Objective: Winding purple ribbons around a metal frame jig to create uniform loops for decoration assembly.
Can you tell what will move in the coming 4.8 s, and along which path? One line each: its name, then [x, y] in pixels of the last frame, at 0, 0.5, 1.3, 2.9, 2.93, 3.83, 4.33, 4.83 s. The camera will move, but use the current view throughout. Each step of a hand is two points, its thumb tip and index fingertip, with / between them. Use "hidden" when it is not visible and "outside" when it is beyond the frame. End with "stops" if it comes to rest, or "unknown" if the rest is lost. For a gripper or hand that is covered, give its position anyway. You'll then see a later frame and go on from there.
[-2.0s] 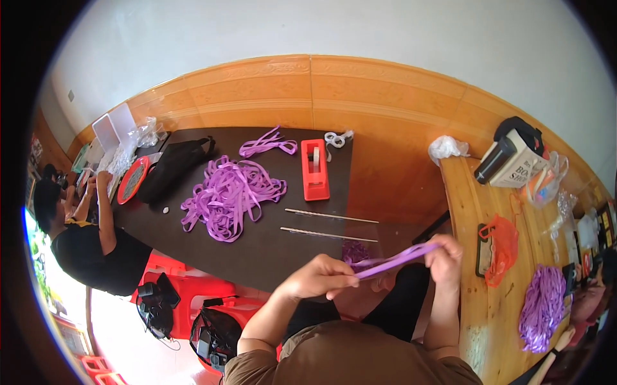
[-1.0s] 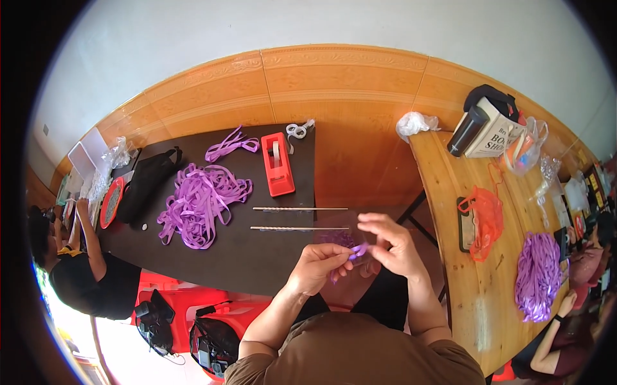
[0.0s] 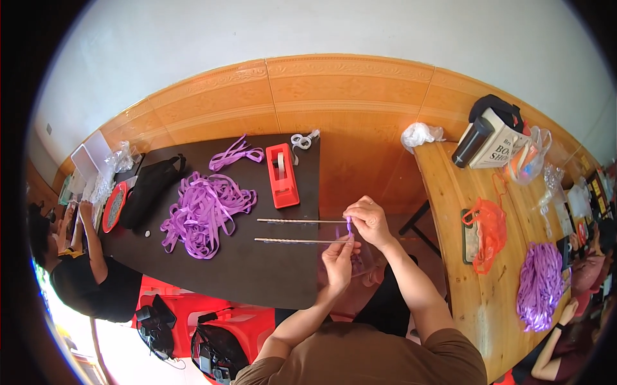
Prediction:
purple ribbon loop: [349, 231] [345, 235] [345, 250] [344, 260] [346, 260] [345, 253] [345, 249] [367, 240]
left hand: [351, 240]/[354, 236] [347, 247]/[351, 246] [344, 280]/[348, 280] [344, 304]/[342, 302] [344, 305]/[343, 302] [342, 291]/[340, 287] [343, 268]/[342, 268] [370, 255]/[373, 253]
right hand: [353, 215]/[350, 215] [344, 242]/[344, 240] [339, 287]/[339, 287] [340, 276]/[340, 276] [340, 277]/[340, 277] [342, 287]/[340, 288] [340, 296]/[339, 296] [352, 288]/[350, 287]

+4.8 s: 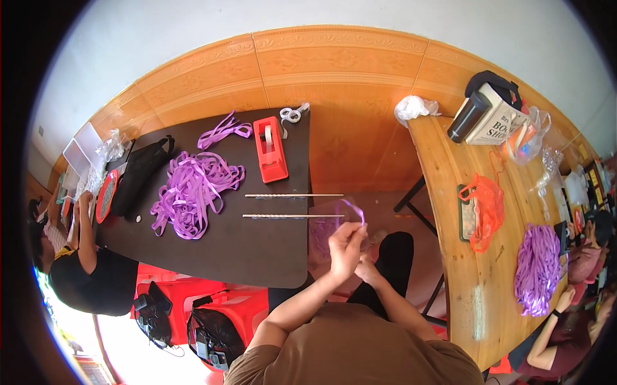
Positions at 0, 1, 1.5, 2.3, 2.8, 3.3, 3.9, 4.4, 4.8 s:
purple ribbon loop: [360, 216] [360, 256] [354, 263] [358, 266] [330, 291] [349, 270] [356, 219] [335, 212] [334, 219]
left hand: [362, 231]/[365, 229] [353, 252]/[355, 243] [346, 261]/[352, 254] [349, 268]/[352, 266] [339, 273]/[342, 278] [344, 271]/[347, 274] [356, 248]/[356, 247] [339, 234]/[337, 235] [337, 244]/[335, 241]
right hand: [345, 266]/[344, 264] [367, 252]/[366, 246] [360, 259]/[360, 263] [359, 270]/[365, 267] [357, 286]/[358, 280] [370, 258]/[366, 252] [356, 194]/[357, 184] [325, 192]/[325, 182] [331, 252]/[330, 251]

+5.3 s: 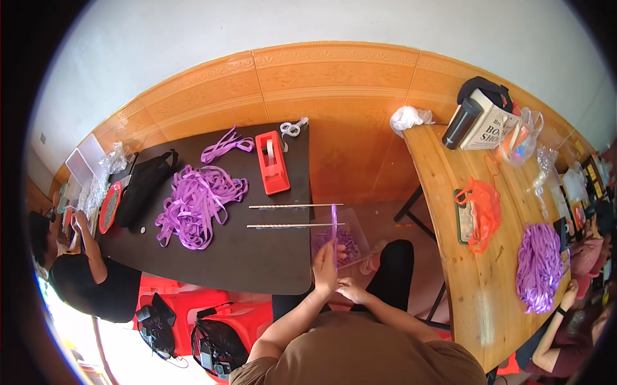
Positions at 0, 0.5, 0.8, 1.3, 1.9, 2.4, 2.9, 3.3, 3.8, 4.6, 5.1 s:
left hand: [331, 247]/[336, 241] [339, 272]/[343, 273] [334, 286]/[335, 290] [338, 291]/[339, 294] [335, 280]/[337, 276] [340, 255]/[339, 251] [335, 243]/[338, 244] [339, 256]/[340, 256] [334, 279]/[337, 276] [334, 269]/[334, 263] [336, 274]/[335, 272]
right hand: [332, 290]/[328, 288] [339, 280]/[338, 274] [335, 261]/[336, 259] [335, 253]/[333, 256] [334, 274]/[333, 279] [335, 277]/[335, 281] [337, 262]/[339, 266] [333, 269]/[333, 273] [334, 268]/[331, 270] [335, 284]/[332, 283] [340, 284]/[337, 284]

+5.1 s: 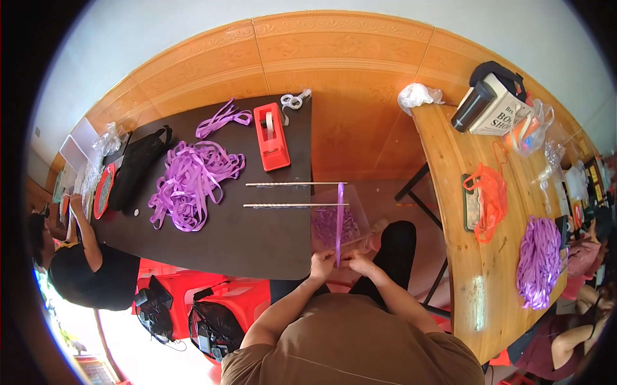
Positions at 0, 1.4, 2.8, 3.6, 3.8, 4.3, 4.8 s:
purple ribbon loop: [339, 224] [341, 218] [342, 217] [347, 211] [356, 202] [386, 239] [374, 245]
left hand: [337, 254]/[336, 252] [335, 257]/[337, 257] [334, 259]/[335, 260] [343, 243]/[340, 244] [353, 237]/[350, 235] [379, 241]/[380, 224] [367, 245]/[369, 237]
right hand: [341, 265]/[338, 265] [343, 257]/[339, 252] [342, 226]/[341, 227] [354, 192]/[354, 196] [379, 188]/[378, 191] [391, 232]/[391, 239] [381, 240]/[381, 243]

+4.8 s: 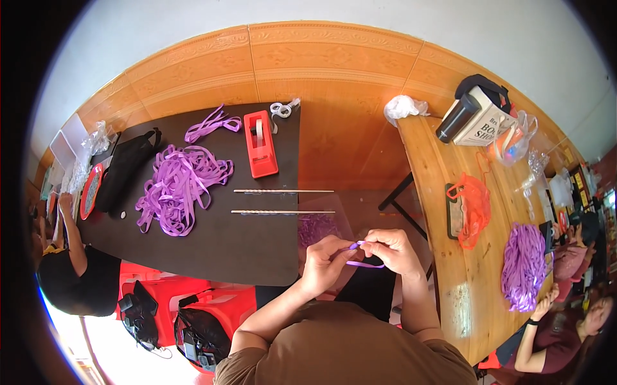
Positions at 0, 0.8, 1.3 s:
purple ribbon loop: [359, 252] [353, 267] [353, 267]
left hand: [351, 252]/[354, 245] [344, 266]/[349, 260] [348, 267]/[351, 262]
right hand: [365, 247]/[366, 250] [359, 259]/[360, 259] [362, 265]/[360, 255]

